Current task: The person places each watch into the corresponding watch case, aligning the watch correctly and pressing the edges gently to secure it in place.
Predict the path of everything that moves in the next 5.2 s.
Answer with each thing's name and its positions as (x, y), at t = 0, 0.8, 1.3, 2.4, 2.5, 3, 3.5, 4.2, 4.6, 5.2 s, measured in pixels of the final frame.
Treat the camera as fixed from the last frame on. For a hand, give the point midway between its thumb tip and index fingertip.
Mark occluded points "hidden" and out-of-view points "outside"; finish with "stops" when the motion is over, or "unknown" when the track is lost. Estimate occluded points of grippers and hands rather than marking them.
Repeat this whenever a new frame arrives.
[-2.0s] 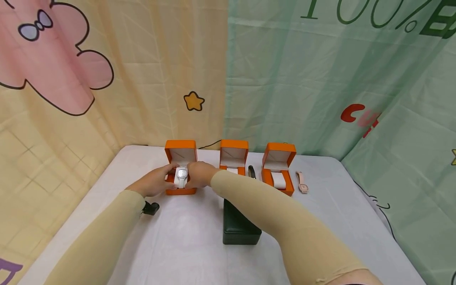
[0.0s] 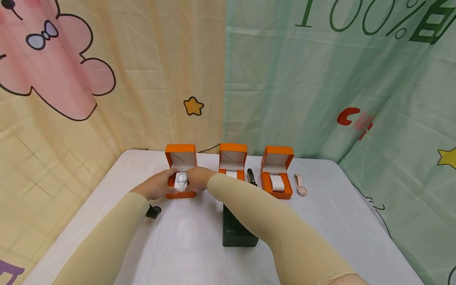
left hand: (177, 183) (177, 183) (176, 183) (175, 183) (175, 184) (175, 183) (166, 171) (169, 144) stops
right hand: (185, 187) (186, 187) (186, 187) (187, 187) (186, 187) (185, 187) (189, 169) (187, 145) stops

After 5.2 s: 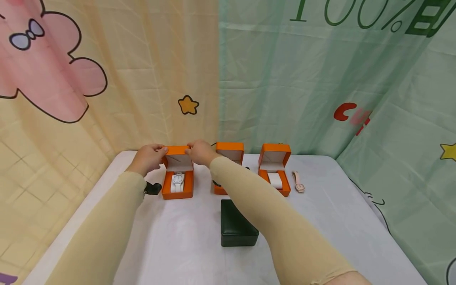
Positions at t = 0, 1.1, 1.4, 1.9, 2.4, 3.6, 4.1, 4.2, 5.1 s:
left hand: (165, 148) (164, 157) (163, 160) (163, 164) (163, 168) (162, 181) (162, 182) (162, 182) (185, 174)
right hand: (183, 148) (182, 157) (182, 160) (182, 165) (182, 170) (184, 184) (185, 184) (185, 183) (231, 166)

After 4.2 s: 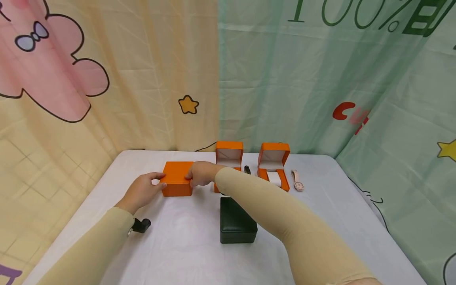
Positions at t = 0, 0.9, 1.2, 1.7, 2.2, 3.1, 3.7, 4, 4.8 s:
black watch: (247, 170) (247, 170) (247, 170) (247, 170) (247, 170) (259, 180) (256, 180) (255, 179) (253, 178)
left hand: (163, 181) (185, 172) (206, 173) (219, 177) (223, 175) stops
right hand: (185, 182) (230, 165) (245, 176) (251, 183) (249, 185) (247, 187) stops

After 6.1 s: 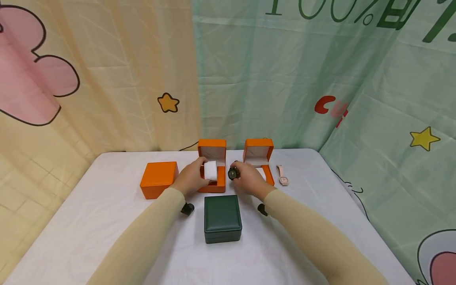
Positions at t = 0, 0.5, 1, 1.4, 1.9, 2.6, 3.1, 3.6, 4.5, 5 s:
black watch: (233, 173) (232, 169) (229, 165) (225, 167) (224, 167) (222, 167) (222, 167) (222, 166) stops
right hand: (231, 175) (229, 171) (227, 166) (222, 167) (222, 168) (220, 166) stops

